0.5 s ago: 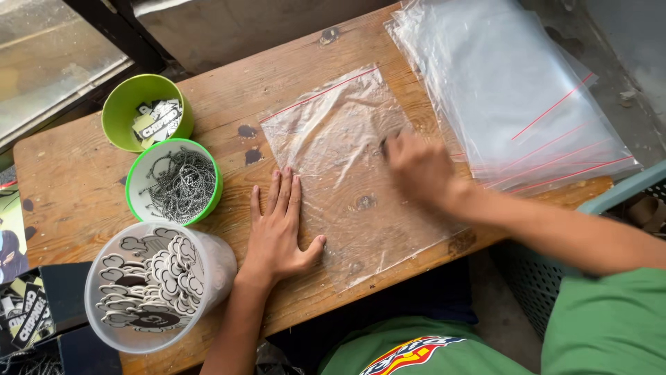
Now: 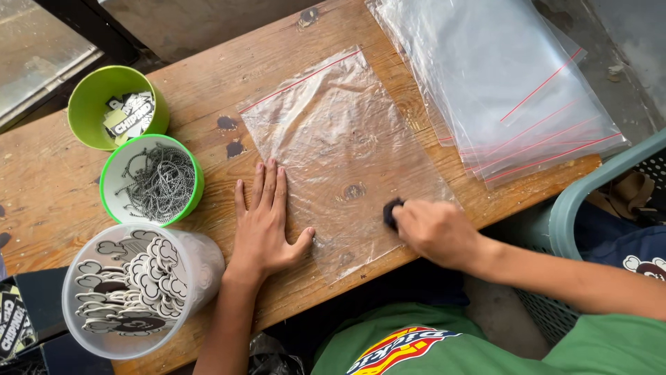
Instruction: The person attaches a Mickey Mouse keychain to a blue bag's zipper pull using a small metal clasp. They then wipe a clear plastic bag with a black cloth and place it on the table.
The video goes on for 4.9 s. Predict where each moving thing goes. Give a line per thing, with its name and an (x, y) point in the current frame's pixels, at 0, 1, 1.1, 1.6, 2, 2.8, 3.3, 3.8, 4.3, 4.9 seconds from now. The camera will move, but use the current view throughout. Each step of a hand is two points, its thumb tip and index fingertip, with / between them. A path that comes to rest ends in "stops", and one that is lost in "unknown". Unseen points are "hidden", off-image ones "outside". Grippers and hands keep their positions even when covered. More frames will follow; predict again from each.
clear plastic zip bag: (343, 165) (343, 165) (343, 165) (350, 162) (351, 133) (332, 145) (318, 135) (319, 131) (321, 133) (320, 137)
black cloth: (392, 214) (327, 286) (337, 232) (463, 84) stops
left hand: (312, 236)/(282, 169) (289, 212)/(282, 172) (295, 222)/(289, 174) (309, 196)/(316, 193) (261, 132)/(270, 125) (351, 215)/(343, 202) (339, 196)/(331, 200) (365, 222)/(332, 181) (289, 241)/(290, 209) (299, 240)/(288, 218)
right hand: (400, 220)/(407, 222) (333, 288)/(339, 281) (347, 228)/(337, 225) (465, 74)/(492, 46) (447, 113)/(425, 120) (395, 168)/(410, 168) (379, 190)/(379, 165) (388, 163)/(386, 158) (426, 167)/(406, 151) (428, 171)/(414, 142)

